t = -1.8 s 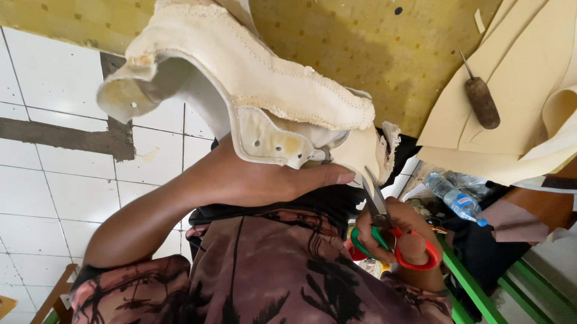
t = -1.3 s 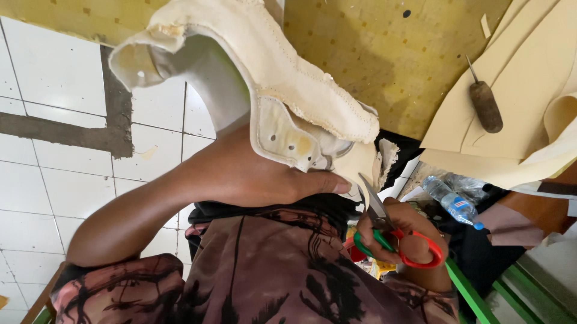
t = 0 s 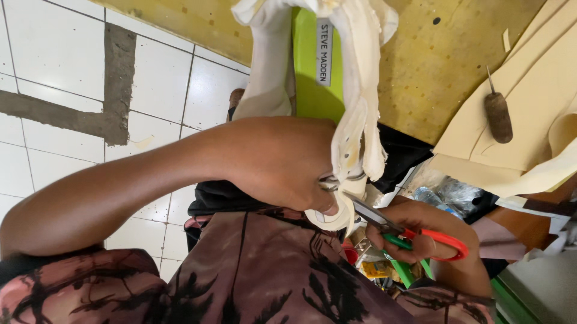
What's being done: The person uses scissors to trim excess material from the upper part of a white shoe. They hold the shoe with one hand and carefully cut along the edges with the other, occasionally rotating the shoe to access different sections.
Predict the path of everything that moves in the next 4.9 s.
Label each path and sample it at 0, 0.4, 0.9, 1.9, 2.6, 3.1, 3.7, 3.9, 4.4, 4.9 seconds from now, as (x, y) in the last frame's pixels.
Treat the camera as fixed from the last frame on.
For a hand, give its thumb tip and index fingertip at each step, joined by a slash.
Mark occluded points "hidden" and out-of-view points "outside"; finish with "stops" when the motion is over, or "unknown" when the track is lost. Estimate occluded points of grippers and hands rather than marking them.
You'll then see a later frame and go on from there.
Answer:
white shoe with green insole: (320, 99) (324, 103) (330, 96) (328, 83) (329, 81) (322, 76) (321, 67) (311, 71) (338, 44) (334, 51)
scissors with red and green handles: (395, 231) (386, 225) (490, 198) (464, 139) (487, 184) (517, 262) (384, 205) (397, 213) (416, 206) (422, 202)
long thin cream strip: (345, 219) (333, 221) (381, 176) (494, 68) (549, 134) hidden hidden hidden hidden hidden
left hand: (331, 210)/(333, 204) (326, 210)/(320, 204) (379, 185)/(382, 173) (408, 132)/(384, 128) (415, 143)/(394, 157) (377, 166)/(348, 162) (404, 189)/(319, 168) (344, 157)/(375, 168) (426, 126)/(359, 134) (435, 118)/(414, 100)
right hand: (405, 259)/(389, 256) (419, 241)/(381, 252) (423, 199)/(453, 192) (395, 151)/(436, 136) (403, 175)/(462, 163) (488, 276)/(471, 234) (386, 215)/(349, 213) (445, 261)/(352, 224) (464, 255)/(375, 210) (478, 247)/(379, 211)

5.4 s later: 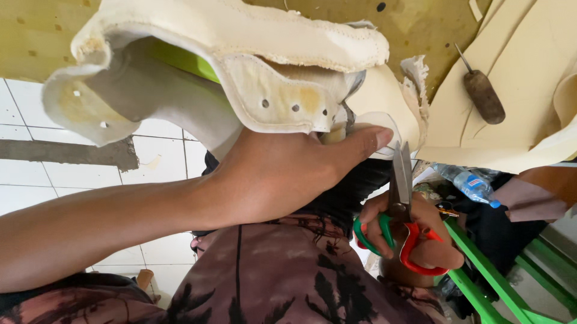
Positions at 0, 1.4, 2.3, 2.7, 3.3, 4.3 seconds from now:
white shoe with green insole: (257, 81) (249, 91) (250, 92) (248, 94) (248, 95) (249, 101)
scissors with red and green handles: (400, 211) (405, 216) (410, 221) (407, 219) (406, 218) (404, 228)
left hand: (388, 131)/(371, 126) (379, 156)/(338, 167) (379, 154)/(354, 153) (375, 153)/(349, 159) (378, 153)/(336, 164) (375, 170)/(334, 165)
right hand: (467, 265)/(360, 227) (401, 250)/(371, 229) (398, 235)/(374, 233) (384, 247)/(374, 235) (391, 234)/(374, 234) (400, 243)/(371, 239)

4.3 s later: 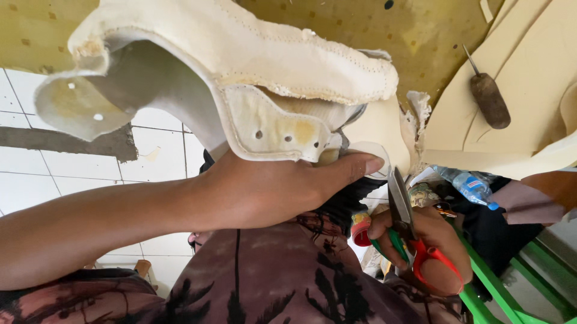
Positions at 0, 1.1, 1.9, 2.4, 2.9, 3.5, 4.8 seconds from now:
scissors with red and green handles: (405, 229) (407, 225) (406, 225) (408, 223) stops
left hand: (379, 169)/(336, 163) (379, 165)/(354, 160) (334, 172)/(368, 152) (315, 172)/(365, 173) (373, 159)/(341, 165) (368, 157)/(373, 122) (353, 160)/(369, 137)
right hand: (400, 244)/(370, 238) (392, 233)/(374, 240) (391, 233)/(374, 241) (394, 235)/(376, 242) (399, 238)/(377, 237) (454, 257)/(376, 239) (434, 263)/(381, 231)

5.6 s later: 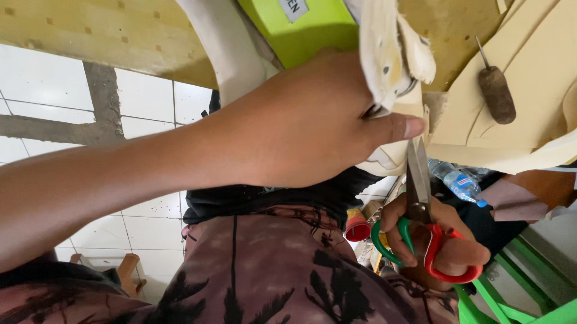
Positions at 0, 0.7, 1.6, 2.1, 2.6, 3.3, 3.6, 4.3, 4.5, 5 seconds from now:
white shoe with green insole: (329, 50) (339, 44) (334, 40) (333, 39) (335, 39) (342, 39) (358, 62) (360, 70) (356, 71) (346, 71)
scissors with red and green handles: (419, 212) (433, 192) (435, 198) (437, 193) (436, 190) (441, 197) (432, 200) (432, 196) (433, 198) (420, 207)
left hand: (418, 124)/(413, 124) (434, 91)/(414, 90) (435, 94)/(406, 101) (434, 95)/(408, 101) (435, 99)/(405, 102) (378, 110)/(408, 121) (396, 108)/(402, 108) (395, 103)/(393, 112) (386, 105)/(371, 131) (386, 123)/(338, 138)
right hand: (488, 257)/(381, 231) (505, 226)/(398, 224) (511, 224)/(403, 225) (515, 222)/(407, 224) (517, 222)/(406, 221) (529, 204)/(417, 245) (514, 219)/(417, 240) (513, 218)/(409, 230) (519, 215)/(422, 244) (502, 225)/(425, 266)

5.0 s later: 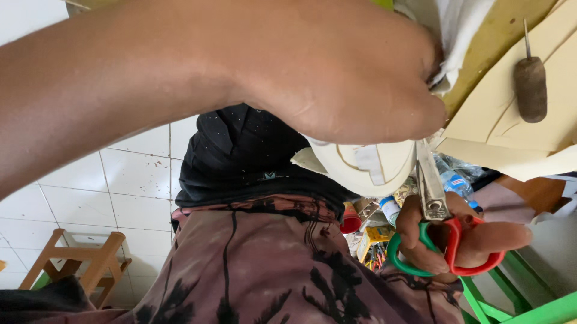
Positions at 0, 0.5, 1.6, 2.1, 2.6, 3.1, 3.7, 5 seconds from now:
white shoe with green insole: (383, 50) (369, 45) (353, 114) (356, 112) (344, 95) (330, 93) (320, 45) (295, 21)
scissors with red and green handles: (435, 207) (420, 212) (426, 198) (411, 207) (400, 205) (395, 205) (456, 188) (363, 206)
left hand: (425, 112)/(363, 126) (415, 128)/(349, 146) (393, 90)/(389, 94) (403, 109)/(351, 121) (403, 132)/(325, 139) (360, 140)/(299, 127) (355, 162)/(311, 157) (381, 183)/(359, 144)
right hand: (528, 233)/(431, 267) (509, 244)/(391, 248) (511, 219)/(435, 256) (475, 245)/(400, 257) (470, 232)/(379, 244) (475, 232)/(377, 238) (427, 204)/(418, 176) (428, 254)/(327, 220)

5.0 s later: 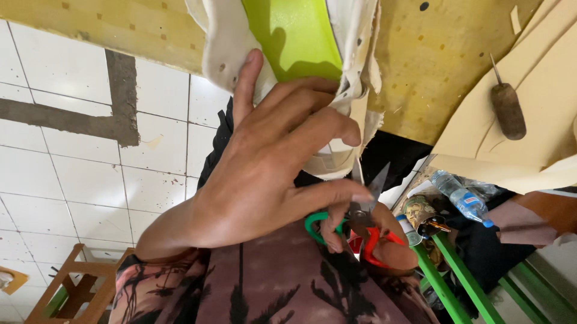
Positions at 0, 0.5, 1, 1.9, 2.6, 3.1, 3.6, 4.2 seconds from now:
scissors with red and green handles: (362, 216) (369, 213) (366, 202) (376, 196) (368, 197) (367, 199) (366, 206) (364, 212)
left hand: (372, 192)/(353, 159) (346, 132)/(360, 96) (332, 121)/(344, 87) (342, 123)/(335, 69) (347, 123)/(335, 77) (342, 130)/(331, 84) (329, 142)/(324, 90) (312, 161)/(319, 96)
right hand: (422, 260)/(330, 228) (426, 254)/(337, 239) (420, 239)/(335, 227) (438, 229)/(348, 222) (426, 232)/(342, 220) (430, 236)/(344, 231) (430, 240)/(344, 229) (433, 245)/(343, 241)

